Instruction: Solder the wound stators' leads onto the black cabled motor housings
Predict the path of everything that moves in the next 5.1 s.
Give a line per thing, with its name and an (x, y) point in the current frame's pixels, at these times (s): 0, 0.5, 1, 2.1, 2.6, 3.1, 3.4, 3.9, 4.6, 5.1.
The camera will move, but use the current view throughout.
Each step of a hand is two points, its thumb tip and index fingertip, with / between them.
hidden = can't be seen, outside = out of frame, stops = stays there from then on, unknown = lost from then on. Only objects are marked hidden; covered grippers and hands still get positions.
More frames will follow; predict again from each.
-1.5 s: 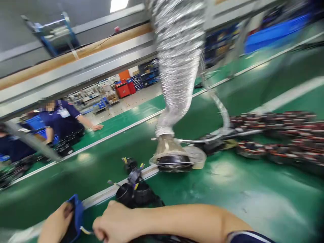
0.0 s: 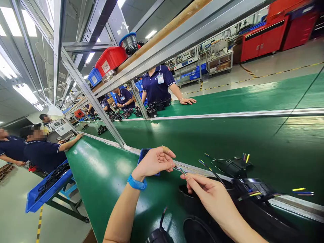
left hand: (179, 167)/(174, 158) (179, 173)/(174, 163) (183, 178)/(179, 166) (182, 164)/(174, 156) (183, 165)/(175, 157) (185, 166)/(176, 159) (186, 166)/(177, 160) (184, 165)/(177, 160) (185, 167)/(181, 161) (185, 165)/(179, 157)

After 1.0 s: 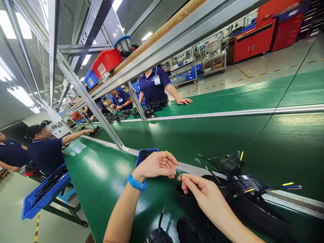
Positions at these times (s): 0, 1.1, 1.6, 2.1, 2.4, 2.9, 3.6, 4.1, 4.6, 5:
left hand: (179, 177)/(176, 165) (178, 163)/(171, 156) (179, 164)/(172, 157) (182, 166)/(173, 159) (182, 166)/(173, 160) (180, 164)/(174, 160) (181, 166)/(177, 161) (181, 164)/(175, 157) (184, 168)/(178, 161) (187, 171)/(184, 167)
right hand: (180, 175)/(183, 190) (181, 175)/(182, 187) (180, 175)/(182, 187) (180, 176)/(182, 188) (180, 176)/(182, 187) (180, 176)/(182, 186) (181, 175)/(181, 186) (181, 175)/(179, 184) (181, 175)/(180, 185) (181, 175)/(183, 186)

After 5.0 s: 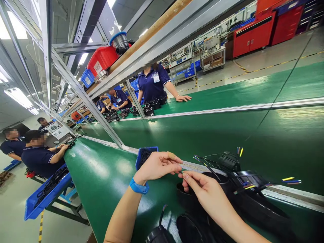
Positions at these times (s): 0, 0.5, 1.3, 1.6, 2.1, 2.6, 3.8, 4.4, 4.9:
round black cabled motor housing: (191, 229) (191, 229) (191, 229) (182, 219) (197, 199) (198, 210) (198, 210) (197, 206) (198, 206)
left hand: (185, 168)/(183, 164) (180, 175)/(185, 168) (154, 158)/(152, 156) (153, 158)/(153, 155) (151, 152)/(152, 154) (152, 155)/(153, 157) (177, 156)/(174, 154) (182, 158)/(177, 154) (183, 160)/(178, 155)
right hand: (180, 172)/(182, 184) (178, 184)/(173, 177) (180, 182)/(176, 164) (175, 238)/outside (185, 167)/(184, 181) (180, 170)/(183, 180) (183, 166)/(184, 176) (185, 165)/(186, 174) (186, 166)/(187, 174)

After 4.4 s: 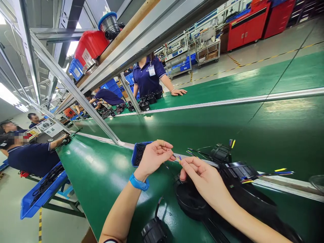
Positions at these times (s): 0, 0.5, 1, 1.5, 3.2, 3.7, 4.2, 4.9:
round black cabled motor housing: (191, 198) (192, 198) (192, 198) (192, 197) hidden hidden (181, 204) (189, 204)
left hand: (177, 152)/(172, 148) (178, 154)/(173, 149) (178, 153)/(173, 148) (180, 152)/(174, 151) (176, 163)/(182, 153) (150, 154)/(148, 154) (149, 151)/(150, 155) (173, 160)/(177, 161)

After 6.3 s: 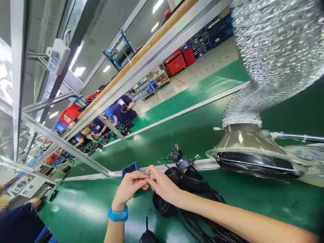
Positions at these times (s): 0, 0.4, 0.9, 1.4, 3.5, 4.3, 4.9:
small blue parts bin: (130, 170) (130, 170) (130, 170) (130, 170) (130, 170) (128, 185) (110, 236)
round black cabled motor housing: (163, 203) (163, 216) stops
small black ribbed motor housing: (148, 238) (148, 238) (148, 238) (148, 238) (148, 238) outside outside
left hand: (149, 180)/(150, 180) (144, 196)/(145, 195) (147, 217)/(148, 212) (143, 215)/(143, 212) (155, 242)/(146, 239) (123, 190)/(121, 183) (106, 241)/(107, 230)
right hand: (147, 179)/(147, 177) (145, 200)/(143, 197) (149, 215)/(152, 223) (150, 214)/(152, 220) (145, 225)/(148, 219) (126, 226)/(132, 223) (122, 233)/(128, 230)

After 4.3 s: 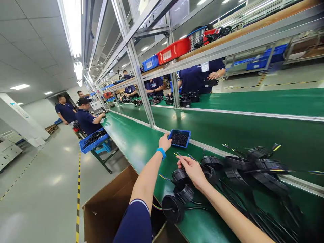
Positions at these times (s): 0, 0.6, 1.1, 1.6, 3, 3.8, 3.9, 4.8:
small blue parts bin: (179, 138) (159, 152) stops
left hand: (171, 139)/(169, 134) (149, 153)/(150, 150) (161, 155)/(161, 154) (161, 152)/(163, 154) (173, 153)/(169, 152) (176, 154)/(173, 152) (176, 152)/(173, 151) (181, 151)/(177, 150)
right hand: (178, 156)/(175, 159) (175, 157)/(172, 159) (175, 159)/(172, 159) (176, 156)/(174, 165) (178, 156)/(176, 159) (177, 157)/(176, 164) stops

